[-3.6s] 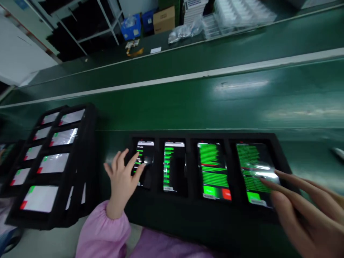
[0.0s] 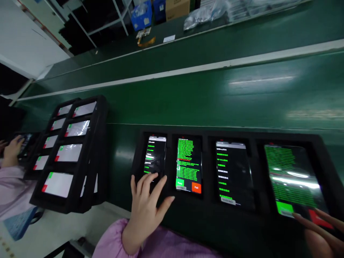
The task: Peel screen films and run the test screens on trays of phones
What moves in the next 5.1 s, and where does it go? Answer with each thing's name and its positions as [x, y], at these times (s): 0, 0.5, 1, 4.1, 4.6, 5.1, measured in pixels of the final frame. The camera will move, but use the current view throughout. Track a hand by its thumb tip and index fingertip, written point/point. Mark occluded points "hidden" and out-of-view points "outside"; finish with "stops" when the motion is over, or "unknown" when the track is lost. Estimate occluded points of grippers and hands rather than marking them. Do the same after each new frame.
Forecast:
left hand: [164, 191]/[164, 176] [155, 181]/[153, 166] [182, 202]/[182, 185] [151, 174]/[142, 160] [151, 178]/[144, 163] [149, 182]/[150, 171]

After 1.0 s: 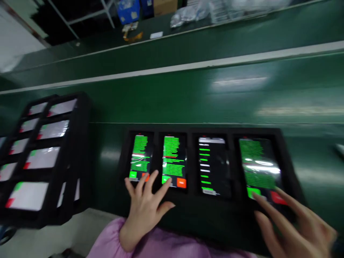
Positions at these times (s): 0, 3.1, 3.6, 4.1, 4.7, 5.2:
left hand: [168, 199]/[169, 182] [138, 174]/[128, 160] [138, 178]/[130, 164] [136, 182]/[137, 171] stops

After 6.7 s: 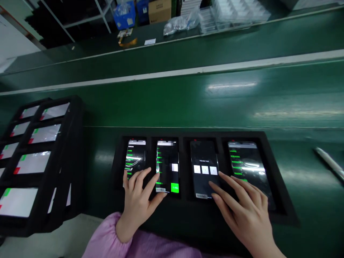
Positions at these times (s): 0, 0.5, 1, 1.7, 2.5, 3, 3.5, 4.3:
left hand: [161, 189]/[159, 175] [171, 197]/[165, 177] [168, 194]/[165, 177] [163, 193]/[165, 178] [165, 187]/[163, 174] [174, 184]/[170, 167] [135, 187]/[131, 173] [127, 188]/[123, 174]

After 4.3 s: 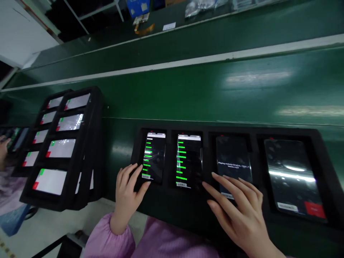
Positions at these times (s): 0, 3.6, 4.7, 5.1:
right hand: [210, 195]/[204, 185] [322, 223]/[302, 205] [257, 213]/[245, 199] [254, 196]/[244, 190]

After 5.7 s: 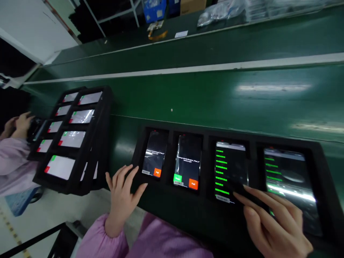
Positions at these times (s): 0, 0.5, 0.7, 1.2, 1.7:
left hand: [143, 182]/[139, 169] [143, 181]/[144, 169] [145, 156]/[146, 145] [183, 151]/[184, 141] [147, 148]/[144, 136]
right hand: [247, 201]/[242, 193] [259, 205]/[255, 195] [303, 180]/[291, 161] [234, 157]/[231, 146] [281, 170]/[276, 162]

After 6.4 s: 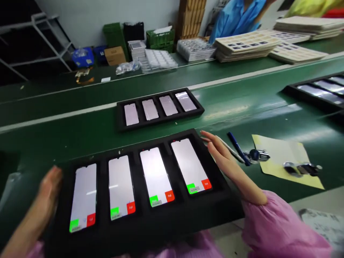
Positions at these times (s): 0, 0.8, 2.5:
right hand: [206, 144]/[196, 135] [174, 142]/[178, 146] [212, 172]/[207, 182]

